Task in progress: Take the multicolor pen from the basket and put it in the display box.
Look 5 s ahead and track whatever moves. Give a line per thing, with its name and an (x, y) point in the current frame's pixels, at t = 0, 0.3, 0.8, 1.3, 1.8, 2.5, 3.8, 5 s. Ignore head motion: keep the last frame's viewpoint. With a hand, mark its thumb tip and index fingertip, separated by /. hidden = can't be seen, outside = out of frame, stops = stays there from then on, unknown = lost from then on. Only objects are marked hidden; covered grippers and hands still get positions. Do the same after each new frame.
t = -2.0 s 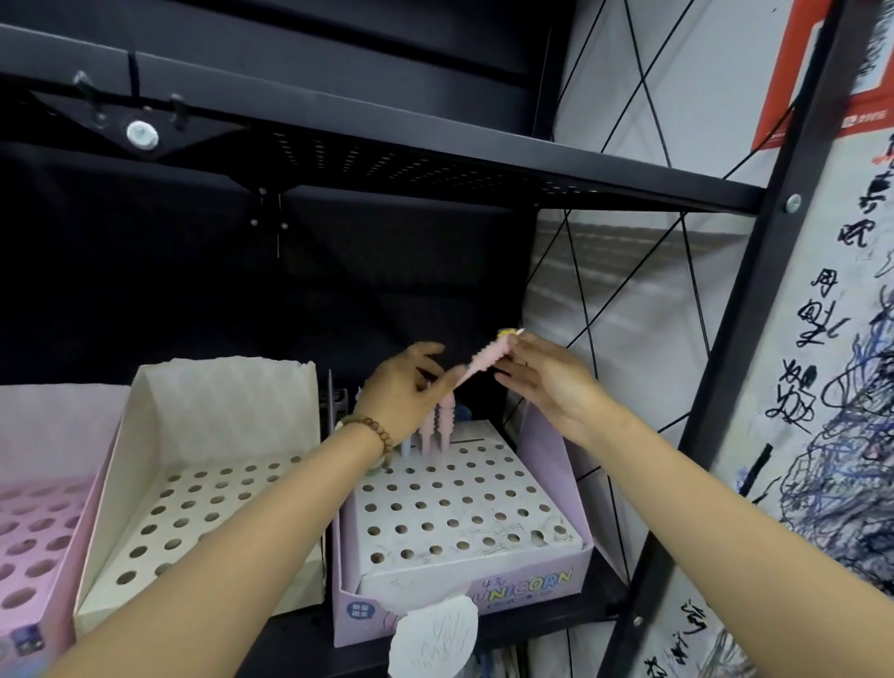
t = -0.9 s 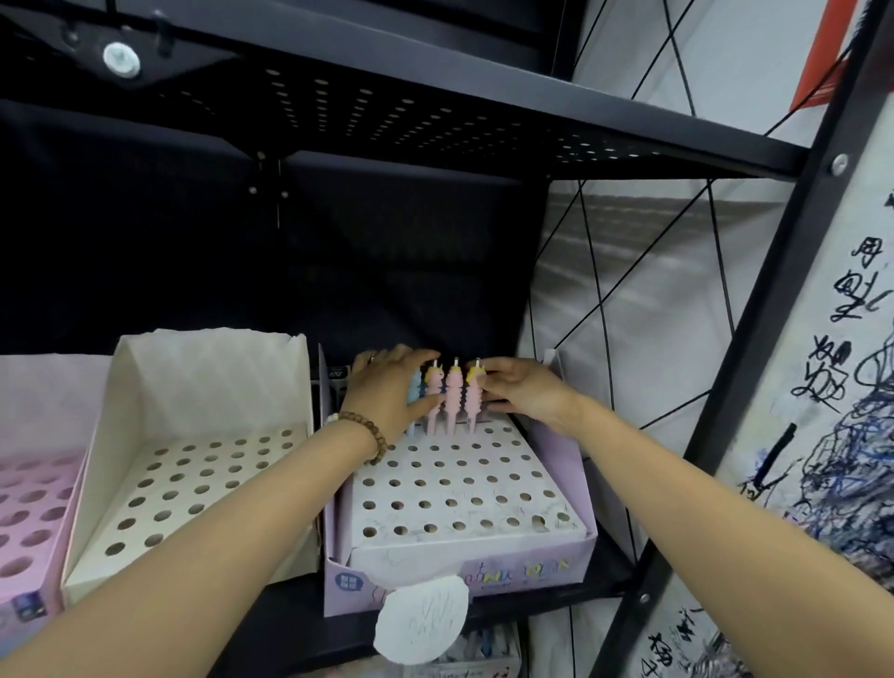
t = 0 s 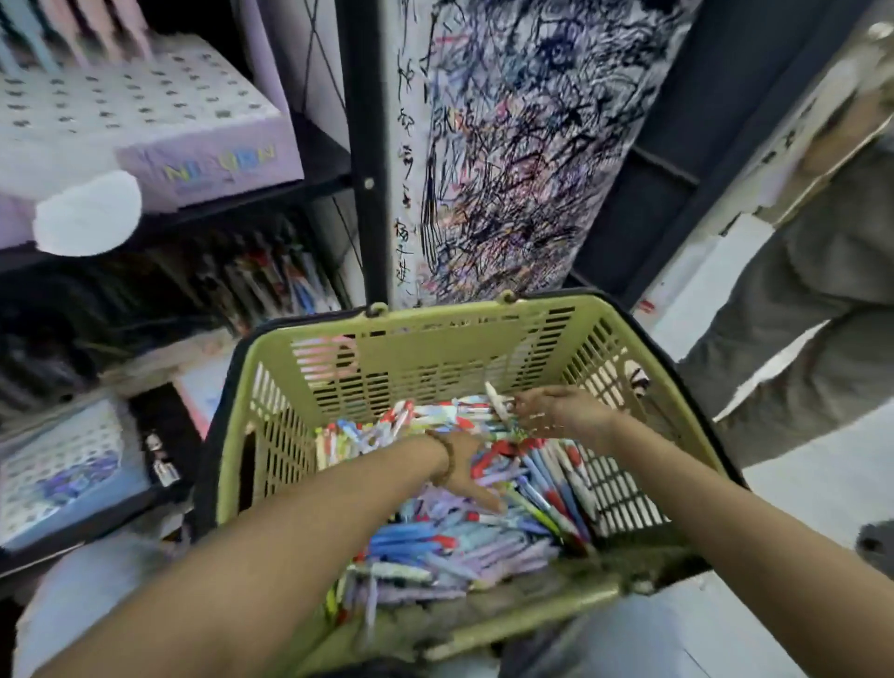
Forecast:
pink unicorn pen: hidden hidden hidden hidden (395, 410) (255, 168) (68, 16) outside
pink unicorn pen: hidden hidden hidden (393, 388) (384, 404) (180, 161) outside outside
purple unicorn pen: hidden hidden hidden (333, 397) (349, 456) (83, 224) outside outside
red and light blue pen: hidden hidden (429, 448) (320, 415) (317, 394) (25, 122) outside outside
purple unicorn pen: hidden hidden hidden hidden hidden (46, 231) outside outside
blue and cream pen with red top: hidden hidden hidden (274, 487) (196, 427) (29, 300) outside outside
left hand: (496, 503)/(481, 448) (507, 512)/(484, 445) (462, 465)/(433, 453) (378, 397)/(382, 400) (342, 341)/(358, 382) (83, 42)/(120, 108) outside outside
right hand: (525, 403)/(516, 404) (530, 399)/(520, 403) (526, 360)/(512, 360) (396, 414)/(387, 373) (390, 420)/(377, 400) (233, 72)/(217, 123) outside outside

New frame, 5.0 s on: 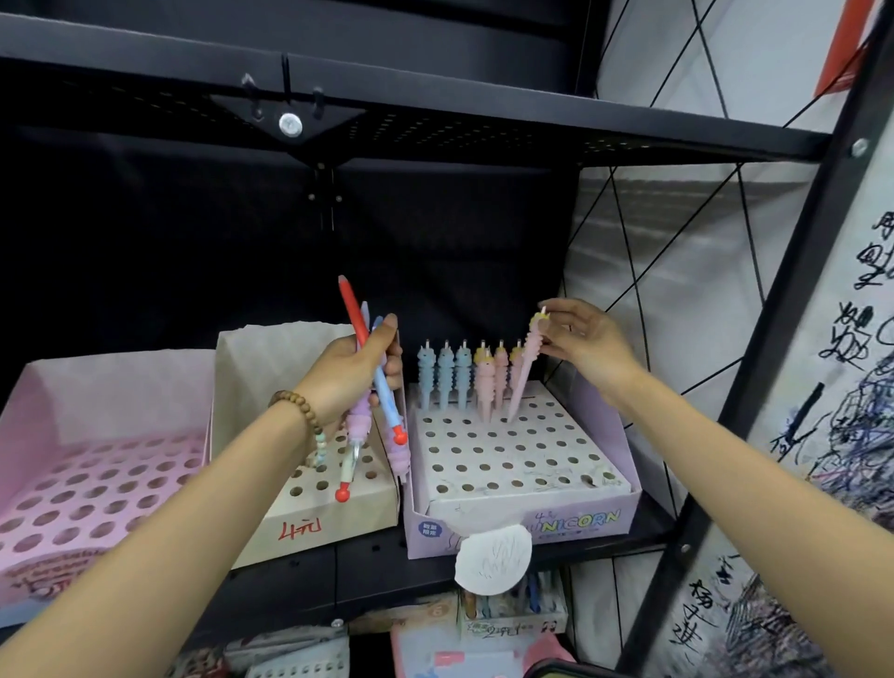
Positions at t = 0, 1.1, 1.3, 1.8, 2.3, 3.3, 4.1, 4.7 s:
pink unicorn pen: (528, 363) (505, 378) stops
purple unicorn pen: (395, 445) (410, 420) (393, 399) (567, 335) (551, 350) (535, 368) stops
red and light blue pen: (373, 361) (344, 365) (334, 379) (407, 365) (429, 373) (444, 356) (298, 351) (261, 362)
purple unicorn pen: (360, 405) (343, 404) (330, 424) (399, 407) (425, 402) (450, 388) (101, 421) (72, 409)
blue and cream pen with red top: (351, 450) (372, 449) (358, 471) (402, 456) (432, 450) (467, 431) (155, 451) (133, 472)
left hand: (397, 314)/(398, 354) (347, 310)/(349, 353) (341, 333)/(361, 371) (418, 324)/(427, 356) (437, 333)/(444, 356) (442, 312)/(455, 339) (163, 336)/(175, 360) (110, 336)/(143, 351)
right hand: (538, 323)/(537, 306) (428, 383)/(404, 399) (422, 413)/(416, 404) (583, 316)/(591, 307) (551, 329)/(551, 314) (483, 382)/(475, 385) (319, 291)/(312, 292) (265, 309)/(263, 311)

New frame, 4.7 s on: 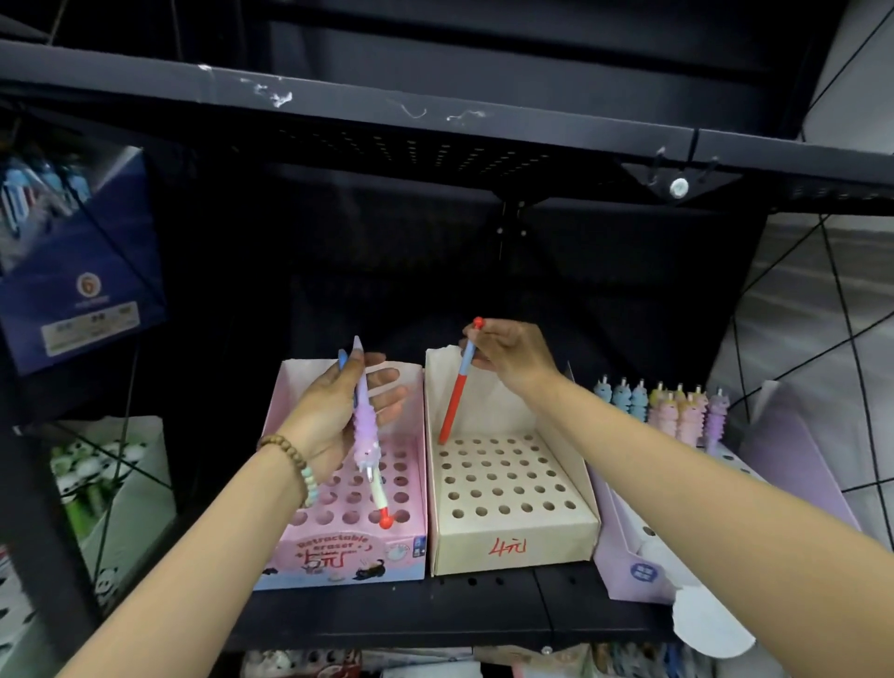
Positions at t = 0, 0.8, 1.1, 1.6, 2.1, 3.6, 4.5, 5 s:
red and light blue pen: (461, 380) (438, 396) stops
purple unicorn pen: (363, 408) (386, 400) (378, 397) (579, 364) (772, 398) (733, 426) stops
blue and cream pen with red top: (372, 468) (382, 432) (376, 429) (535, 432) (626, 442) (597, 398) (480, 387) (453, 401)
left hand: (361, 346)/(385, 361) (369, 347)/(386, 355) (357, 343)/(373, 348) (517, 348)/(530, 346) (615, 367)/(636, 381) (549, 340)/(557, 343) (466, 515)/(470, 480) (468, 511)/(470, 480)
right hand: (470, 332)/(464, 333) (430, 368)/(433, 372) (436, 369)/(438, 378) (619, 389)/(616, 381) (802, 362)/(795, 347) (613, 402)/(596, 397) (492, 353)/(482, 364) (443, 390)/(460, 409)

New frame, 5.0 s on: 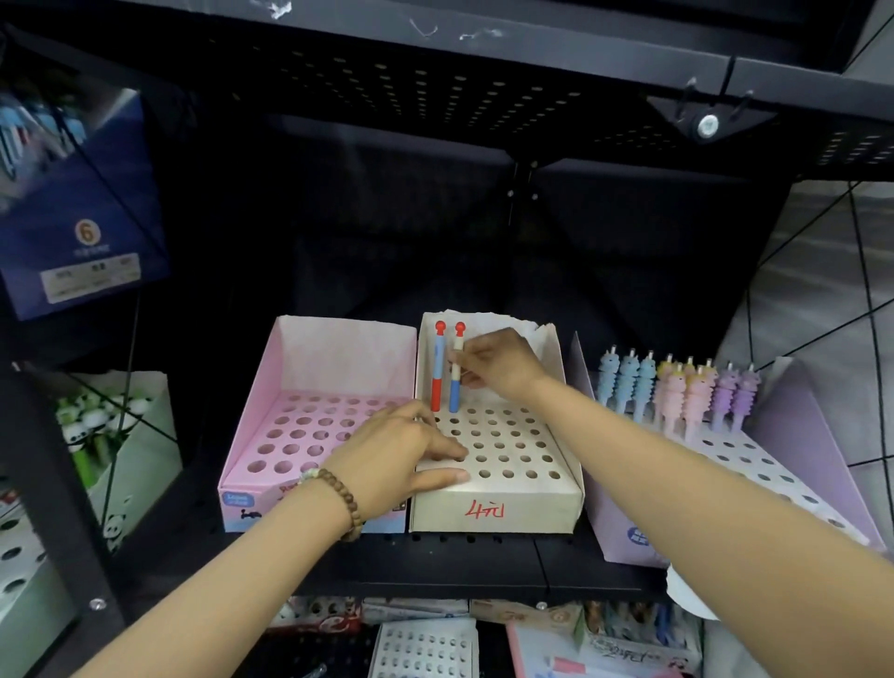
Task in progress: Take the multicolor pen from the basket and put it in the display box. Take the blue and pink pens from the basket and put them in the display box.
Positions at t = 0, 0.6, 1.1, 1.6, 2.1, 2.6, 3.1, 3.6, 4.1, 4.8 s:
white pen with blue top and red grip: hidden hidden hidden hidden outside outside outside (514, 420) (312, 335) (306, 354)
pink unicorn pen: hidden hidden hidden hidden outside outside outside (304, 529) (229, 505) (234, 510)
white pen with pinkish red top: hidden hidden hidden hidden outside outside outside (268, 342) (206, 378) (210, 378)
blue unicorn pen: hidden hidden hidden hidden outside outside outside (278, 437) (215, 442) (217, 446)
blue unicorn pen: hidden hidden hidden hidden outside outside outside (255, 389) (191, 402) (194, 401)
left hand: (469, 471)/(472, 443) (713, 595)/(700, 557) outside outside outside outside outside (329, 410)/(321, 447) (248, 408)/(248, 421) (259, 412)/(256, 419)
right hand: (448, 355)/(464, 375) (733, 510)/(698, 498) outside outside outside outside outside (493, 391)/(486, 411) (307, 317)/(309, 318) (298, 355)/(308, 361)

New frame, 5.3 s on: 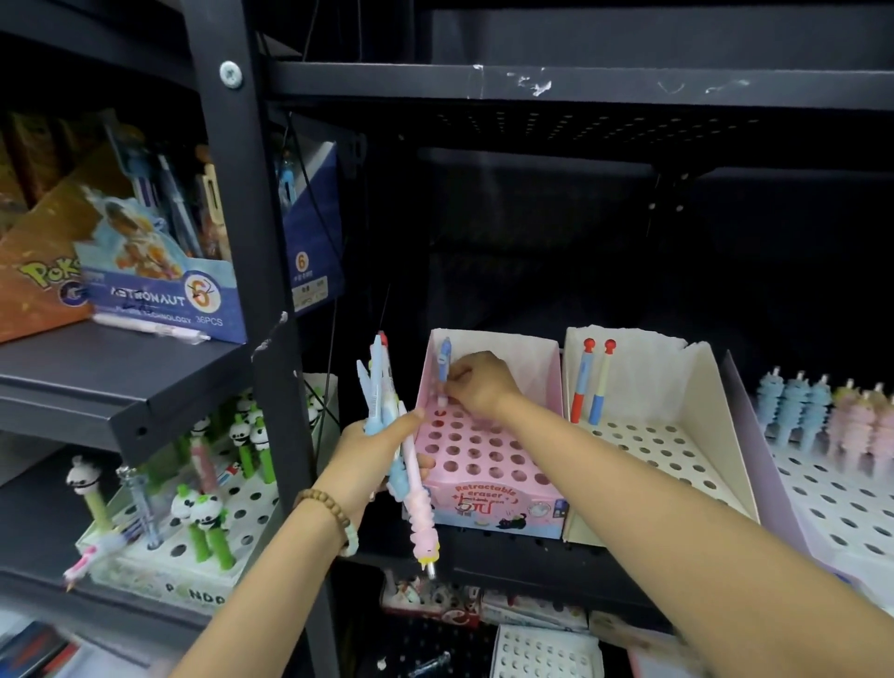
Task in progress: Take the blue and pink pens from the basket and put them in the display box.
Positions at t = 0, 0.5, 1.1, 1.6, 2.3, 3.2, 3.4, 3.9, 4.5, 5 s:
pink unicorn pen: (416, 496) (449, 462) (803, 321) outside outside outside stops
green and white pen: hidden hidden (599, 398) (785, 396) (811, 419) (507, 332) (478, 343) (462, 373) stops
white pen with pinkish red top: (386, 382) (356, 363) (566, 330) (748, 377) (763, 393) (417, 329) (397, 347) (401, 354) (482, 350) (494, 357)
blue unicorn pen: (393, 440) (399, 420) (574, 408) (751, 434) (763, 462) (411, 414) (399, 410) (393, 411) (430, 419) (409, 396)
blue unicorn pen: (374, 405) (367, 388) (554, 350) (730, 382) (738, 406) (395, 349) (377, 362) (370, 368) (420, 363) (383, 380)
left hand: (424, 412)/(417, 422) (437, 361)/(431, 402) (589, 366)/(606, 402) (796, 398)/(787, 418) (821, 419)/(806, 434) (422, 344)/(426, 380) (403, 359)/(414, 381) (399, 360)/(420, 376) (457, 360)/(461, 388) (409, 362)/(428, 363)
right hand: (446, 384)/(446, 390) (427, 457)/(437, 455) (818, 306)/(804, 314) outside outside (505, 297)/(517, 291) (469, 318)/(482, 312) (460, 372)/(460, 366) (490, 306)/(487, 309) (487, 327)/(497, 323)

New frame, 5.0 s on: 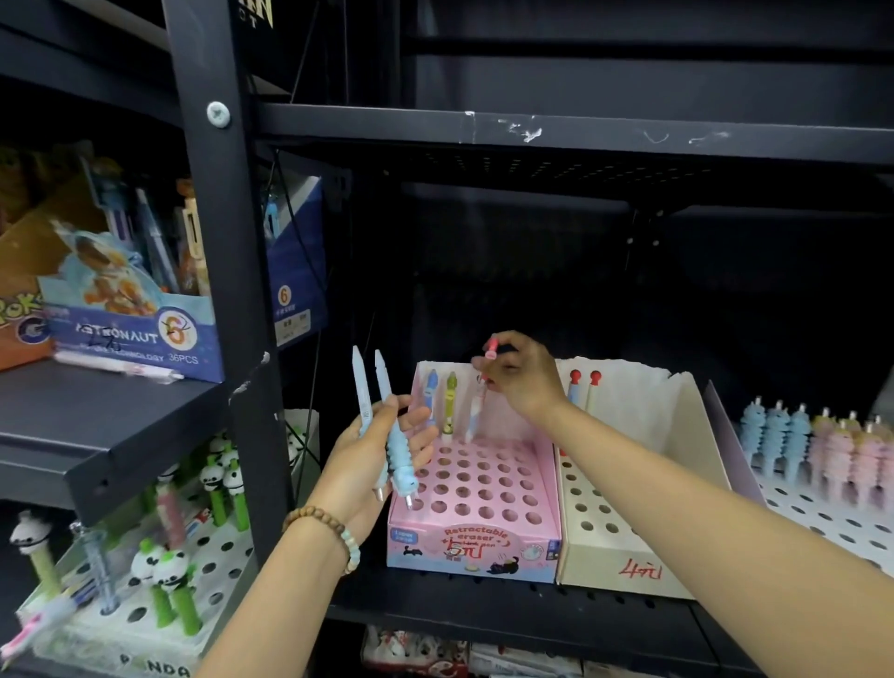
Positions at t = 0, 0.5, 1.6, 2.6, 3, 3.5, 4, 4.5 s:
white pen with pinkish red top: (481, 390) (469, 408) (498, 409) stops
blue unicorn pen: (395, 433) (413, 419) (891, 430) (838, 440) (811, 450) outside stops
blue unicorn pen: (367, 417) (368, 419) (694, 423) (694, 424) (726, 427) (827, 407) (859, 440) (774, 453)
left hand: (394, 398)/(415, 398) (404, 391)/(415, 392) (696, 405)/(714, 414) (697, 405)/(713, 410) (732, 409)/(727, 411) (838, 435)/(806, 424) (788, 504)/(737, 428) (811, 509)/(748, 433)
right hand: (473, 360)/(484, 355) (466, 400)/(469, 386) (826, 385)/(824, 377) (789, 401)/(782, 405) (739, 433)/(755, 436) outside/(873, 417) (869, 403)/(866, 391) (772, 450)/(770, 436)

